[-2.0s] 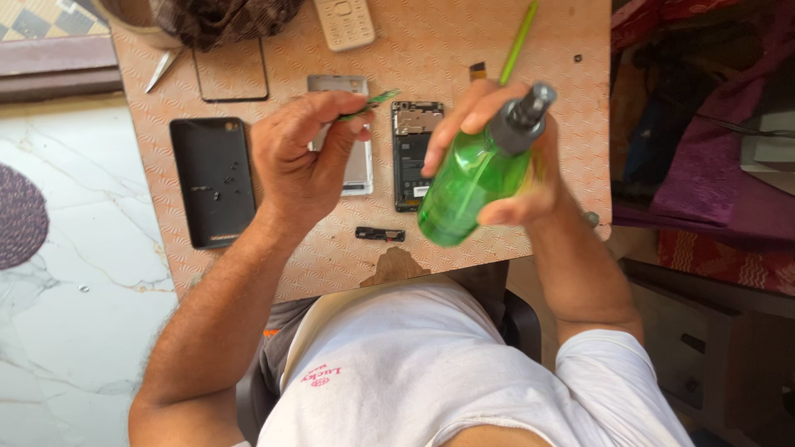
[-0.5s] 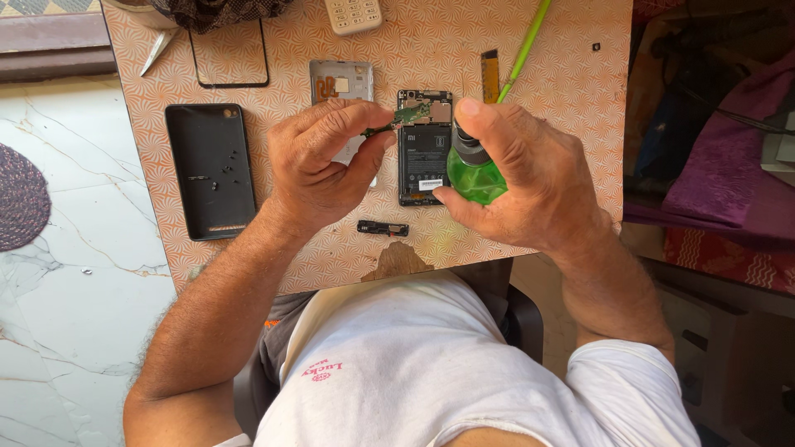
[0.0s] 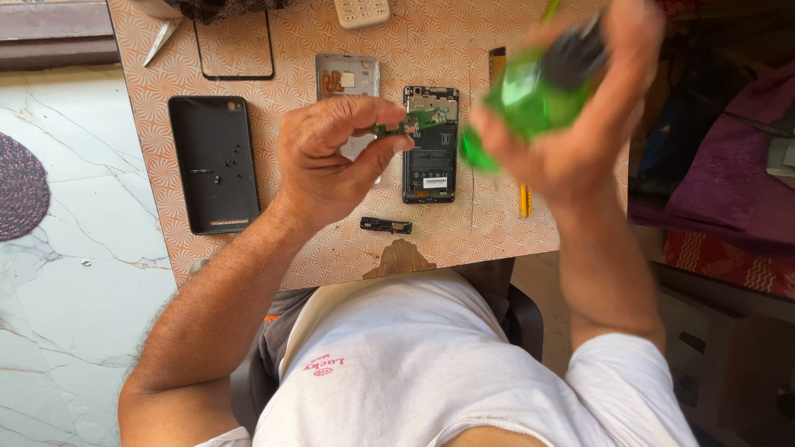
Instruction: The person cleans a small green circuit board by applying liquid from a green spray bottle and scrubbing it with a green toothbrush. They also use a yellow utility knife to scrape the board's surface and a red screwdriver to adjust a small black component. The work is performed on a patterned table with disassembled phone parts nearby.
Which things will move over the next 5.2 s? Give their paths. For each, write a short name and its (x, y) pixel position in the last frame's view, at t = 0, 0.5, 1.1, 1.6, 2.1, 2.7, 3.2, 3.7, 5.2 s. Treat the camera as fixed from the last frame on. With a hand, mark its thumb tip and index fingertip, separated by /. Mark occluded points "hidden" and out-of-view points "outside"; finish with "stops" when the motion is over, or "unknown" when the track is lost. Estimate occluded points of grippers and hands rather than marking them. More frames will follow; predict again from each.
small green circuit board: (411, 122) (405, 100) (421, 112) (419, 111) (396, 90) (390, 91) (390, 91) (393, 93) (371, 154)
green spray bottle: (534, 97) (481, 15) (481, 15) (481, 15) (492, 13) (485, 188) (449, 146) (451, 141) (452, 50)
left hand: (404, 142)/(396, 117) (370, 106)/(390, 89) (386, 120)/(410, 97) (391, 115)/(398, 97) (364, 103)/(374, 89) (363, 106)/(367, 91) (365, 105)/(371, 91) (365, 109)/(371, 99) (348, 173)/(354, 156)

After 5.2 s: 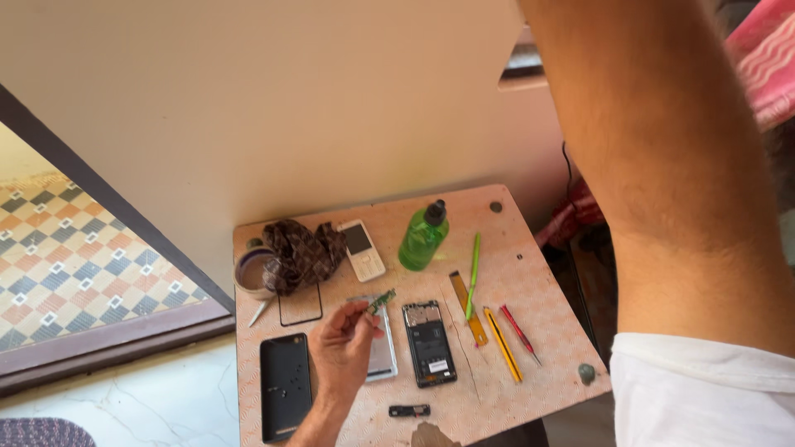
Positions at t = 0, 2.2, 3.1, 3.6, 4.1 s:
small green circuit board: (380, 302) (357, 147) (358, 215) (370, 234) (378, 230)
green spray bottle: (424, 237) (424, 237) (427, 173) (440, 271) (432, 282)
left hand: (365, 316)/(369, 304) (332, 159)/(335, 145) (334, 221)/(338, 215) (350, 237)/(353, 235) (366, 244)/(365, 238)

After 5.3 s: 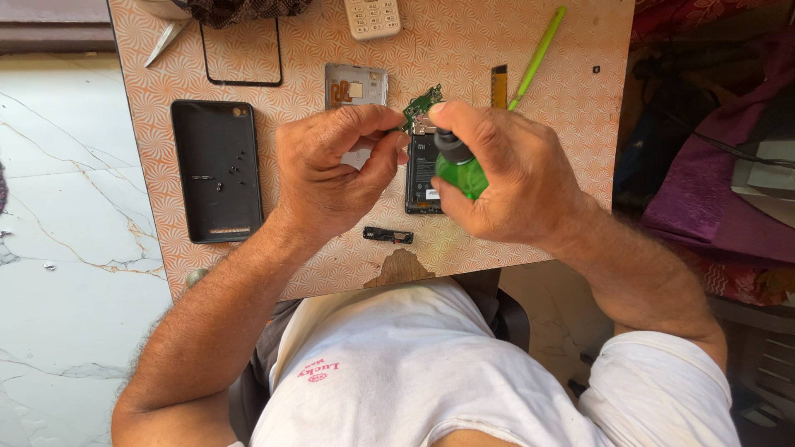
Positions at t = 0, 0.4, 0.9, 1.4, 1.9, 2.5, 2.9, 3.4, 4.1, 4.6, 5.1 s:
small green circuit board: (421, 107) (420, 109) (422, 103) (416, 127) (418, 107) (421, 85) (422, 101) (413, 95) (442, 117) (424, 117) (407, 131)
green spray bottle: (461, 168) (487, 157) hidden hidden hidden hidden (480, 28) (480, 28) hidden hidden hidden
green toothbrush: (532, 68) (532, 68) (532, 68) (532, 68) (489, 121) (464, 145) (468, 143) (483, 118) (514, 85) (494, 74) (483, 128)
left hand: (402, 134)/(400, 122) (399, 135)/(397, 124) (395, 126)/(399, 116) (399, 120)/(402, 122) (405, 121)/(409, 111) (396, 111)/(389, 82) (390, 111)/(387, 97) (389, 112)/(389, 101) (413, 130)/(411, 117) (412, 131)/(417, 117) (395, 123)/(408, 116)
right hand: (436, 177)/(442, 108) (457, 161)/(477, 88) unknown

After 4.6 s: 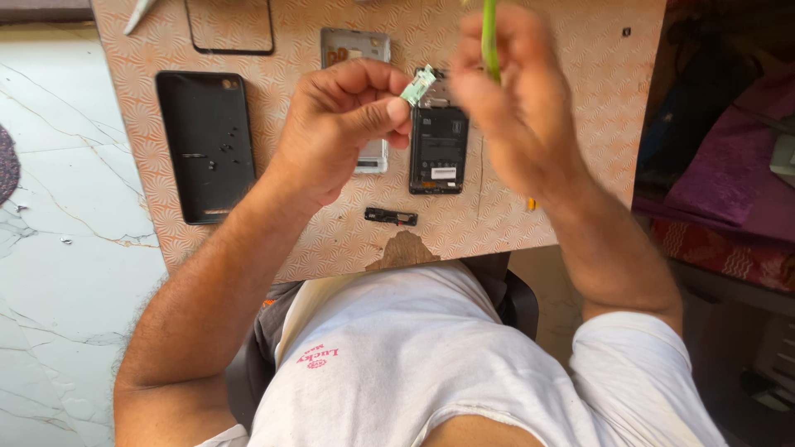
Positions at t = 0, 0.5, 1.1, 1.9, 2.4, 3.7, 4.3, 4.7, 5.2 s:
small green circuit board: (417, 87) (399, 103) (400, 102) (404, 86) (402, 89) (409, 77) (402, 92) (406, 100) (410, 114)
green toothbrush: (489, 35) (481, 97) (473, 103) (475, 91) (479, 85) (466, 105) (476, 103) (489, 82) (454, 124)
left hand: (404, 102)/(411, 87) (387, 94)/(401, 86) (388, 92)/(398, 85) (392, 99)/(399, 81) (391, 97)/(396, 81) (379, 90)/(396, 67) (391, 96)/(398, 82) (397, 102)/(399, 89) (408, 120)/(412, 103)
right hand: (459, 86)/(469, 42) (490, 101)/(474, 101) (488, 89)/(465, 93) (506, 79)/(476, 74) (499, 82)/(475, 76) (488, 96)/(459, 89) (492, 109)/(465, 104) (508, 88)/(493, 76) (421, 127)/(431, 115)

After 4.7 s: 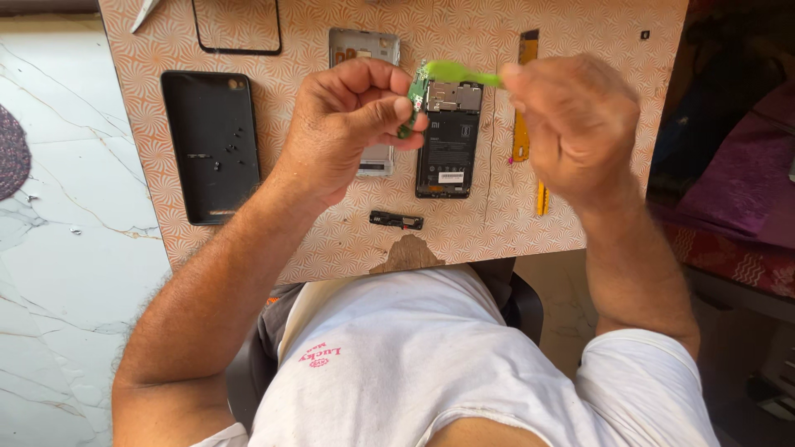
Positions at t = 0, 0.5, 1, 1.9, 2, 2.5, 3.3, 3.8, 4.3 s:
small green circuit board: (416, 97) (419, 111) (431, 114) (429, 105) (431, 109) (429, 103) (422, 109) (424, 111) (429, 111)
green toothbrush: (502, 81) (464, 122) (494, 106) (490, 117) (508, 121) (488, 125) (490, 127) (489, 141) (499, 141)
left hand: (407, 99)/(408, 86) (417, 117)/(422, 100) (420, 124)/(437, 95) (414, 111)/(437, 80) (413, 111)/(436, 79) (411, 114)/(433, 80) (409, 116)/(432, 85) (406, 122)/(422, 93) (411, 123)/(427, 90)
right hand: (521, 87)/(507, 75) (430, 125)/(441, 113) (477, 123)/(491, 97) (503, 126)/(496, 111) (511, 122)/(501, 106) (500, 130)/(487, 117) (487, 140)/(489, 119) (502, 143)/(491, 127) (501, 140)/(495, 128)

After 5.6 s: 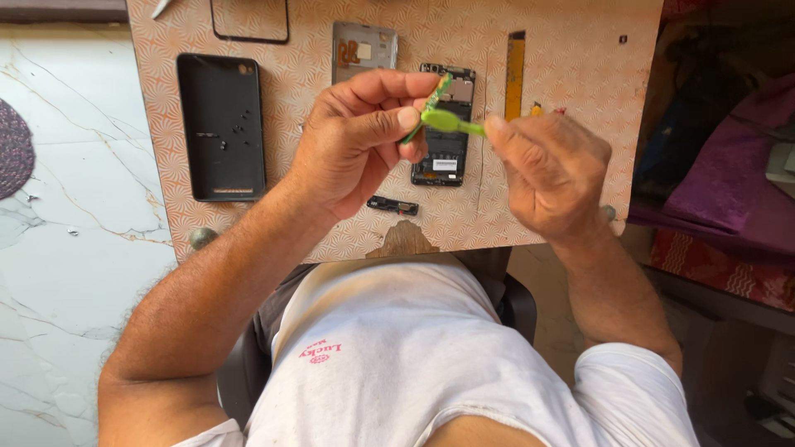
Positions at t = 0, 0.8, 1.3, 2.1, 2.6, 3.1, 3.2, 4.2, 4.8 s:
small green circuit board: (430, 106) (431, 106) (432, 105) (440, 113) (438, 113) (429, 111) (430, 110) (431, 106) (461, 152)
green toothbrush: (491, 132) (490, 132) (490, 134) (481, 134) (485, 133) (506, 135) (497, 147) (489, 136) (547, 149)
left hand: (415, 116)/(431, 87) (417, 115)/(434, 86) (419, 116)/(436, 84) (425, 116)/(446, 87) (425, 115)/(442, 87) (414, 115)/(434, 87) (415, 114)/(435, 87) (418, 115)/(436, 86) (447, 149)/(469, 134)
right hand: (493, 141)/(491, 125) (500, 142)/(488, 129) (496, 141)/(489, 125) (476, 149)/(485, 123) (479, 141)/(486, 118) (499, 145)/(507, 124) (495, 151)/(500, 129) (489, 148)/(487, 129) (503, 153)/(516, 126)

